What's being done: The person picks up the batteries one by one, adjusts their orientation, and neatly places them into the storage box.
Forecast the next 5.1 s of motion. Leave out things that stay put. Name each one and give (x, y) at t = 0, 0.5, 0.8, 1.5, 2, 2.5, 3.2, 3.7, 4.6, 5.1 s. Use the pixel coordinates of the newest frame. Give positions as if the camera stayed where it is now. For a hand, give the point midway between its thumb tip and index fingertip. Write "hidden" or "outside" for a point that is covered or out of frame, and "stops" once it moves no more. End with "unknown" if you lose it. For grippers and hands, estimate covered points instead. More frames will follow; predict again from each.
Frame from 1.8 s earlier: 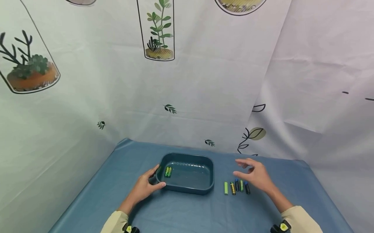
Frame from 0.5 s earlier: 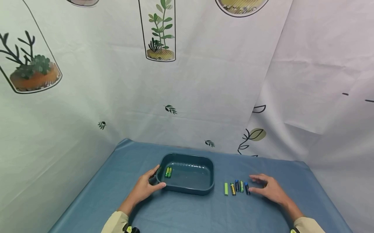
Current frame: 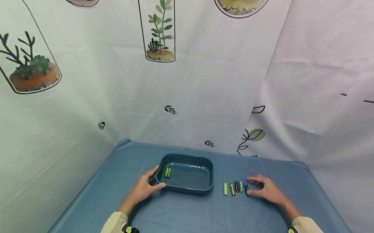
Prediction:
black battery with blue end: (247, 189) (246, 189) (246, 189) (247, 188) (247, 182) (243, 174) (230, 168) (219, 165) (203, 162) (196, 161)
right hand: (246, 187) (245, 188) (245, 191) (245, 191) (245, 184) (242, 176) (228, 170) (216, 167) (200, 164) (193, 164)

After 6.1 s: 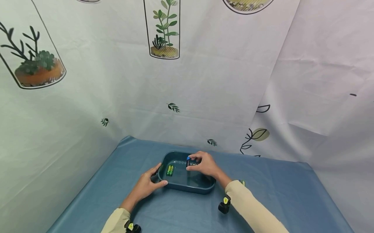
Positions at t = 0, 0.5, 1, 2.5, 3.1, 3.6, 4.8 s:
black battery with blue end: (188, 162) (184, 162) (179, 164) (175, 169) stops
right hand: (184, 164) (180, 165) (175, 166) (171, 172) (171, 174) (171, 174) (171, 166)

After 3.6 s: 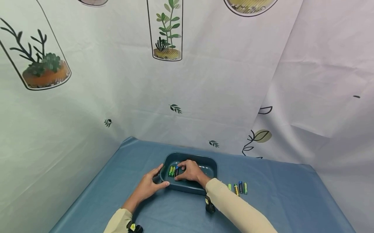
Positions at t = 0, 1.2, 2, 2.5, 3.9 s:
right hand: (173, 174) (173, 166) (219, 162) (243, 171) (244, 188)

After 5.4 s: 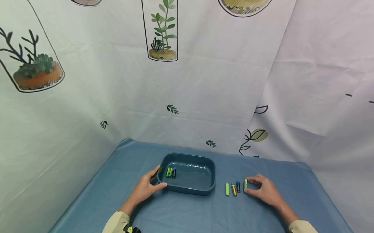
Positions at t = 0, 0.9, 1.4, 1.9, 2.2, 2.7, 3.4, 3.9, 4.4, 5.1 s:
light green battery: (245, 184) (243, 174) (236, 167) (226, 163) (219, 161) (210, 159) (200, 159) (193, 160) (188, 161) (184, 163)
right hand: (243, 187) (242, 177) (235, 170) (224, 166) (217, 163) (207, 161) (197, 162) (190, 162) (185, 163) (181, 166)

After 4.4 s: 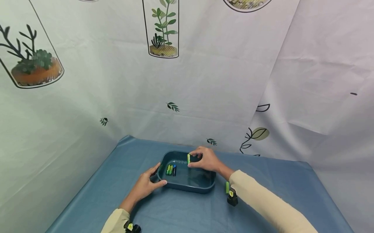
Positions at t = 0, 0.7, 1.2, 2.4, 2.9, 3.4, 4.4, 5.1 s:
light green battery: (189, 159) (184, 162) (182, 163) (178, 168) stops
right hand: (186, 162) (181, 164) (178, 165) (174, 170) (174, 172) (173, 173) (173, 173) (177, 165)

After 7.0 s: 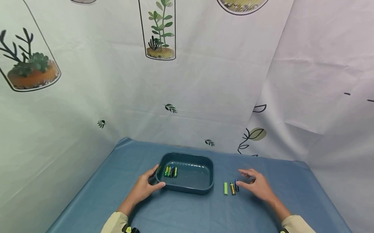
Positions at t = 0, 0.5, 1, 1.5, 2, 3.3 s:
slim blue and black battery pair: (237, 186) (237, 186) (237, 186) (237, 185) (237, 185) (238, 172)
right hand: (237, 178) (236, 183) (235, 185) (234, 187) (235, 188) (236, 174)

